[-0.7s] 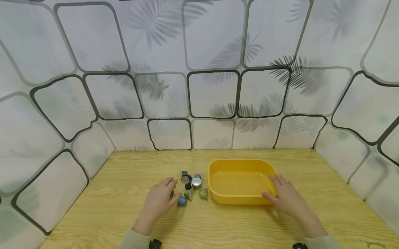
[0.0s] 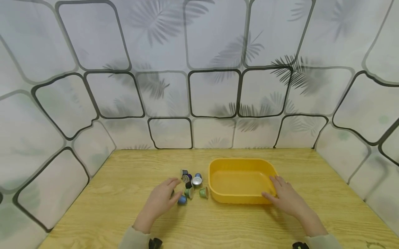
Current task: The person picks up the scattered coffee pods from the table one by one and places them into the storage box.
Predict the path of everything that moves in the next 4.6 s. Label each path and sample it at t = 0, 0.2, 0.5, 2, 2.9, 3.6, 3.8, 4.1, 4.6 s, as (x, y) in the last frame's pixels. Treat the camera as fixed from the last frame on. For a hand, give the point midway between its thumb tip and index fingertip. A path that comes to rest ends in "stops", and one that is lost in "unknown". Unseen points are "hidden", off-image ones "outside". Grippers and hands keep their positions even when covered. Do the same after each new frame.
blue coffee pod: (183, 200) (183, 200) (183, 200) (182, 201) (182, 199) (189, 187) (192, 184) (195, 183) (202, 181)
left hand: (182, 186) (184, 191) (184, 195) (182, 201) (183, 199) (189, 187) (192, 186) (196, 183) (202, 182)

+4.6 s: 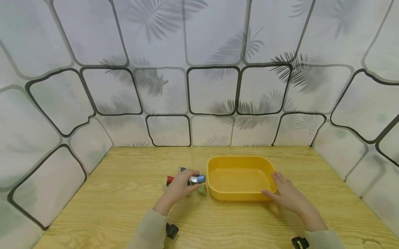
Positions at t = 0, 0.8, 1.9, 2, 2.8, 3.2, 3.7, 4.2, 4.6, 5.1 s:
blue coffee pod: (201, 179) (215, 174) (239, 174) (242, 174) (260, 176) (265, 180) (262, 181) (261, 184) stops
left hand: (201, 180) (214, 176) (238, 176) (241, 175) (259, 178) (263, 182) (261, 183) (260, 186) stops

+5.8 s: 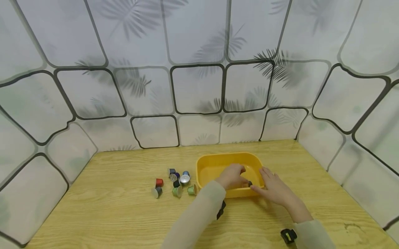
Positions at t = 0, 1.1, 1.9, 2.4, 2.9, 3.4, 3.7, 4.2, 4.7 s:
left hand: (247, 177) (228, 159) (208, 167) (198, 174) (196, 182) (197, 188) stops

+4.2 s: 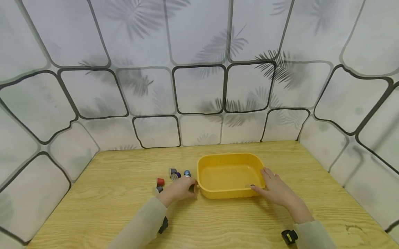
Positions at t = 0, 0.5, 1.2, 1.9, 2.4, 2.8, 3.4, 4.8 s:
green coffee pod: (193, 189) (192, 189) (189, 179) (192, 171) (210, 171) (222, 173) (231, 179) (244, 174)
left hand: (198, 191) (198, 191) (193, 178) (197, 171) (215, 171) (227, 173) (236, 179) (249, 175)

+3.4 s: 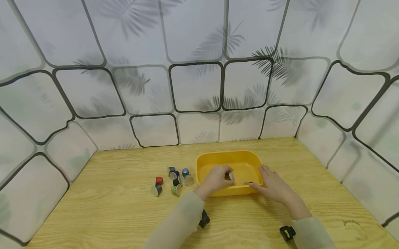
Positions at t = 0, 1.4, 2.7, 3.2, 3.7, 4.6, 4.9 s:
green coffee pod: (229, 176) (243, 172) (249, 174) stops
left hand: (234, 177) (247, 173) (252, 176) stops

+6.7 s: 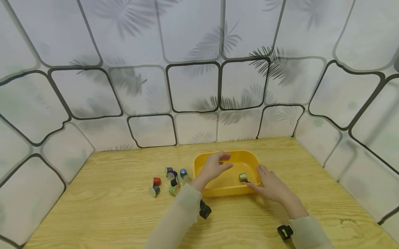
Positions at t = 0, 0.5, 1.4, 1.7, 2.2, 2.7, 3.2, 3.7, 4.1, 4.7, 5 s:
left hand: (232, 160) (225, 163) (202, 174) (194, 176) (187, 181) (181, 184) (176, 188) (175, 189) (177, 190) stops

